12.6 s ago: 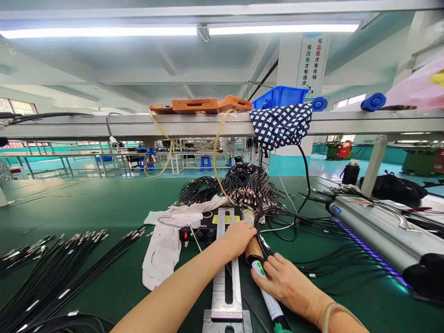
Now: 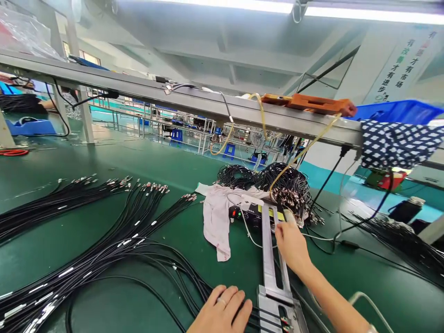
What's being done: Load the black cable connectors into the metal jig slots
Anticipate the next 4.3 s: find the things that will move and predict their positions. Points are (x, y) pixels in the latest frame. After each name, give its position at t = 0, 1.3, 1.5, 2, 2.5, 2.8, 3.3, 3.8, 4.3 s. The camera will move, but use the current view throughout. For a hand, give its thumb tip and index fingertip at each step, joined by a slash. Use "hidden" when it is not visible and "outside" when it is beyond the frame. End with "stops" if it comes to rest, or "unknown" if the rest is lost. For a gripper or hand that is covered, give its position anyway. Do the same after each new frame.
bundle of black cables with metal connectors: (177, 273) (161, 260) (167, 261) (165, 263) (169, 277) (173, 276) (167, 299) (173, 304) (173, 314)
left hand: (248, 326)/(249, 303) (278, 318)/outside (266, 314)/(254, 331) outside outside outside outside outside outside
right hand: (276, 229)/(275, 232) (294, 303)/(278, 282) (296, 303)/(279, 281) (300, 307)/(281, 282) (304, 308)/(285, 284) (303, 306)/(283, 284) (306, 308)/(285, 288) (305, 305)/(285, 289) (305, 304)/(286, 288)

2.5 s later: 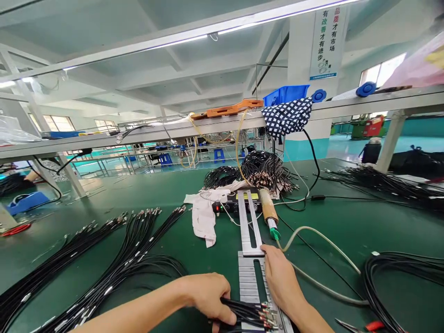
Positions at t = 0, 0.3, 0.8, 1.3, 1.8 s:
bundle of black cables with metal connectors: (170, 276) (172, 273) (172, 292) (176, 292) (178, 298)
left hand: (231, 327)/(221, 320) (229, 318)/(220, 318) outside outside outside

